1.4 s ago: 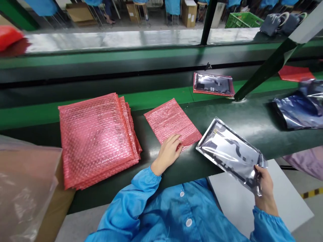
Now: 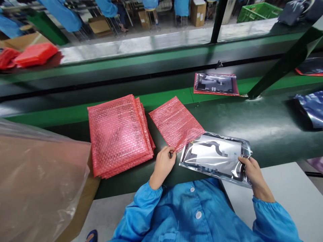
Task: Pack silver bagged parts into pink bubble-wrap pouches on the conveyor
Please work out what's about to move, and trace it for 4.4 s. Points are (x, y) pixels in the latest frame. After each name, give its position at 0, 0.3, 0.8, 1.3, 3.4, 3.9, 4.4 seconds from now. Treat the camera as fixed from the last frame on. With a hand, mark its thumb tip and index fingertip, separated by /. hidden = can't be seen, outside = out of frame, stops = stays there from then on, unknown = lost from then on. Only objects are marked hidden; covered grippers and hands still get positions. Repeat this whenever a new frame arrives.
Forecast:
pink bubble-wrap pouch: (176, 124) (174, 124) (176, 128) (173, 125) (182, 147) (162, 117) (121, 134)
silver bagged part: (216, 157) (214, 153) (214, 147) (199, 160) hidden hidden hidden
left hand: (174, 151)/(175, 153) (174, 154)/(177, 153) (187, 156)/(188, 158) (176, 149)/(174, 143) (145, 160)/(128, 173) (105, 133)/(126, 149) (93, 168)/(102, 164)
right hand: (237, 157)/(239, 162) (235, 152)/(236, 156) (231, 153)/(231, 154) (227, 161)/(218, 161) unknown

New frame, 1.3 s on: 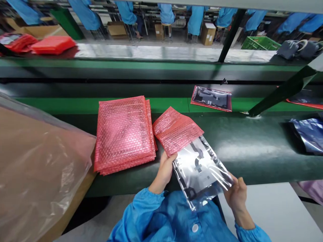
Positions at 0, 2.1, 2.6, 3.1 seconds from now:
pink bubble-wrap pouch: (177, 130) (187, 152) (172, 120) (126, 132)
left hand: (178, 154)/(176, 148) (156, 157)/(135, 169) (127, 125)/(138, 144) (97, 161)/(104, 159)

